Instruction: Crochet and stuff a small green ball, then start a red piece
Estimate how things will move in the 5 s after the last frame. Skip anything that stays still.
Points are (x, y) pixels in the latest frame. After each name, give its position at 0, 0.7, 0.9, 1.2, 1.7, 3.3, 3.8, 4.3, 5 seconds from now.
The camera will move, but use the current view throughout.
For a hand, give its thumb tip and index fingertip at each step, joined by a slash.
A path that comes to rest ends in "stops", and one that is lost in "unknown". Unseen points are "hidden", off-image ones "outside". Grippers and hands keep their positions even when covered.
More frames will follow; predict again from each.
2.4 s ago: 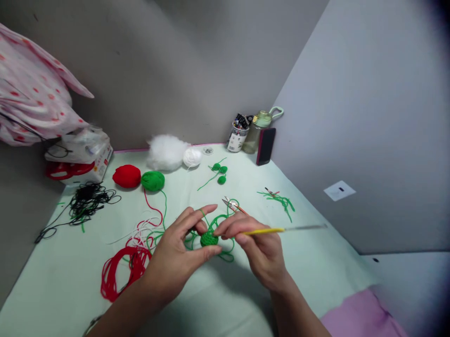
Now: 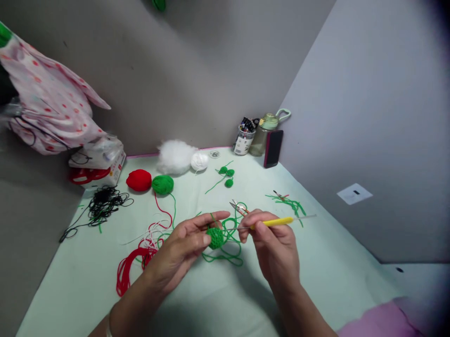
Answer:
yellow-handled crochet hook: (276, 223) (263, 233) (256, 230) (249, 229) (245, 228) (215, 216) (235, 237) (254, 229) (255, 225)
small green crocheted ball in progress: (214, 238) (225, 243) (224, 242) (222, 240) (220, 237) (183, 232) (190, 258) (212, 244) (221, 243)
left hand: (216, 236)/(228, 214) (230, 247)/(225, 209) (230, 248)/(224, 209) (228, 248)/(219, 204) (227, 239)/(216, 204) (188, 210)/(196, 198) (198, 224)/(210, 215) (216, 228)/(217, 208) (230, 248)/(218, 215)
right hand: (257, 221)/(246, 225) (240, 235)/(230, 235) (235, 234)/(225, 235) (229, 235)/(219, 232) (223, 230)/(215, 230) unknown

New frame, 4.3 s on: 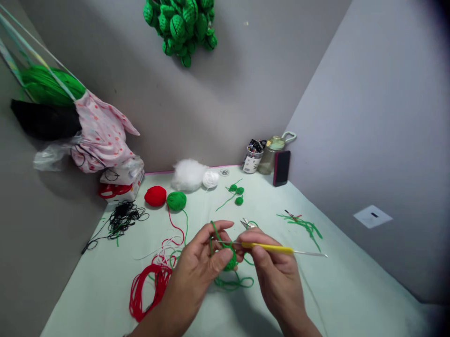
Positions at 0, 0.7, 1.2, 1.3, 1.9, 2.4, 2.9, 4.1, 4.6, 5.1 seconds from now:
yellow-handled crochet hook: (269, 247) (269, 243) (271, 246) (264, 247) (269, 246) (285, 258) (277, 266) (277, 246) (280, 251) (275, 249)
small green crocheted ball in progress: (229, 259) (237, 259) (266, 280) (257, 282) (244, 268) (243, 260) (238, 259) (235, 259) (237, 258) (235, 255)
left hand: (233, 244)/(233, 225) (246, 265)/(233, 232) (178, 210)/(171, 222) (212, 226)/(204, 259) (218, 258)/(235, 261) (246, 267)/(244, 229) (249, 272)/(238, 223) (248, 267)/(230, 214) (243, 264)/(232, 217) (243, 260)/(230, 216)
right hand: (252, 245)/(241, 239) (256, 245)/(248, 247) (268, 254)/(263, 262) (259, 255)/(255, 260) (261, 250)/(254, 255) (259, 255)/(251, 253) (248, 261)/(241, 253) (253, 247)/(245, 248) (255, 249)/(246, 247) (255, 244)/(248, 249)

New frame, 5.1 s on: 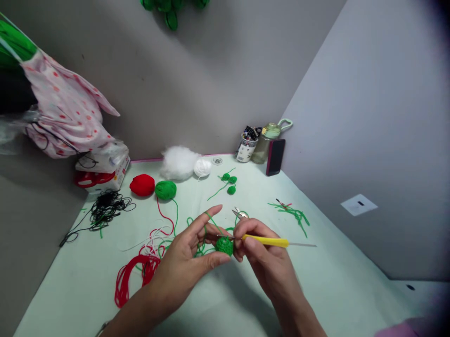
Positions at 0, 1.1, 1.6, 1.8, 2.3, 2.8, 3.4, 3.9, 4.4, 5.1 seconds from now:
yellow-handled crochet hook: (266, 241) (279, 235) (273, 314) (256, 306) (290, 256) (279, 295) (279, 243) (276, 229) (281, 240) (283, 251)
small green crocheted ball in progress: (224, 246) (222, 247) (221, 245) (229, 251) (221, 247) (233, 254) (231, 254) (222, 248) stops
left hand: (232, 253)/(221, 206) (231, 253)/(224, 215) (232, 247)/(217, 214) (230, 243)/(222, 214) (235, 251)/(221, 209) (238, 248)/(235, 217) (235, 256)/(233, 220) (233, 259)/(229, 235) (233, 259)/(230, 222) (230, 257)/(228, 221)
right hand: (246, 236)/(238, 241) (256, 239)/(244, 247) (232, 259)/(220, 252) (232, 266)/(226, 260) (258, 246)/(248, 246) (239, 255)/(237, 248) (253, 241)/(242, 243) (257, 233)/(246, 238) (254, 244)/(244, 250) (253, 247)/(240, 253)

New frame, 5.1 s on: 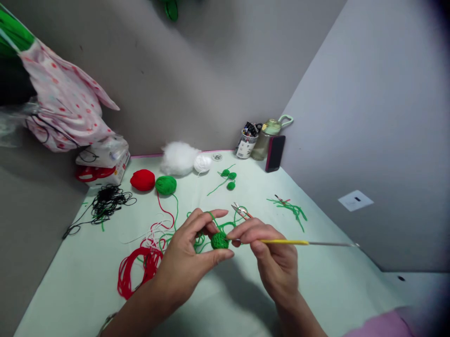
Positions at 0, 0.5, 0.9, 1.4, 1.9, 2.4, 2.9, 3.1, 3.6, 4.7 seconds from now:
yellow-handled crochet hook: (281, 242) (251, 308) (274, 314) (268, 309) (302, 289) (291, 250) (288, 256) (286, 259) (281, 221) (280, 230)
small green crocheted ball in progress: (219, 242) (219, 241) (224, 248) (237, 250) (235, 255) (221, 243) (233, 242) (231, 244) (224, 244) (223, 243)
left hand: (230, 248)/(228, 214) (223, 245)/(223, 212) (237, 257)/(223, 206) (244, 261)/(231, 211) (240, 259)/(236, 210) (232, 252)/(221, 199) (237, 245)/(228, 206) (230, 240)/(230, 209) (225, 240)/(233, 215) (233, 249)/(232, 218)
right hand: (252, 238)/(240, 243) (227, 250)/(214, 249) (233, 260)/(224, 257) (239, 267)/(229, 265) (260, 263)/(246, 254) (259, 240)/(250, 240) unknown

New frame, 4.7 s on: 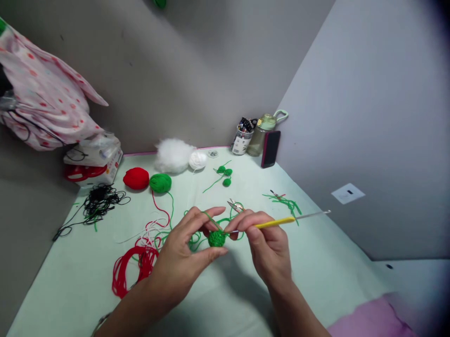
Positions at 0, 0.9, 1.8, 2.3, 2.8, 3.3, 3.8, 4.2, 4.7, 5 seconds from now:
yellow-handled crochet hook: (273, 224) (284, 228) (293, 276) (256, 301) (285, 231) (273, 240) (264, 223) (265, 231) (262, 236) (261, 234)
small green crocheted ball in progress: (217, 239) (221, 236) (219, 237) (227, 241) (216, 236) (225, 239) (220, 232) (216, 230) (213, 226) (213, 233)
left hand: (227, 245)/(226, 214) (231, 243)/(225, 212) (225, 239)/(221, 208) (234, 244)/(232, 214) (219, 230)/(225, 209) (231, 237)/(228, 210) (221, 223)/(224, 204) (218, 223)/(217, 199) (215, 214)/(224, 207) (219, 219)/(231, 210)
right hand: (248, 226)/(237, 232) (256, 228)/(244, 232) (250, 256)/(238, 247) (231, 247)/(220, 246) (259, 227)/(249, 228) (240, 228)/(231, 228) (239, 221)/(231, 219) (237, 224)/(229, 223) (233, 226)/(225, 225) (233, 226)/(226, 225)

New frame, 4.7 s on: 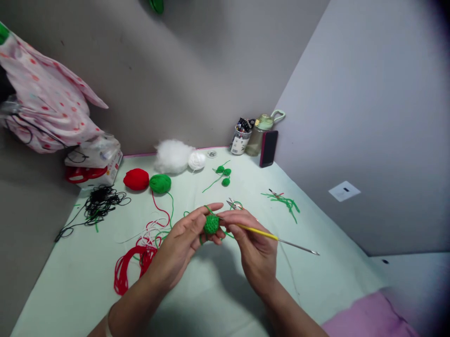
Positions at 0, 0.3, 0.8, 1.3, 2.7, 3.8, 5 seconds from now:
yellow-handled crochet hook: (258, 232) (257, 231) (243, 280) (254, 229) (264, 216) (270, 219) (256, 224)
small green crocheted ball in progress: (212, 224) (211, 231) (216, 241) (215, 237) (209, 242) (216, 237) (217, 243)
left hand: (213, 213)/(222, 206) (217, 217)/(229, 209) (220, 223)/(224, 208) (221, 224)/(218, 200) (217, 223)/(221, 204) (219, 221)/(217, 204) (223, 226)/(218, 203)
right hand: (230, 223)/(222, 222) (231, 224)/(223, 222) (221, 240)/(211, 232) (227, 224)/(219, 223) (245, 217)/(238, 220) (246, 219)/(237, 220) (232, 222)/(223, 222)

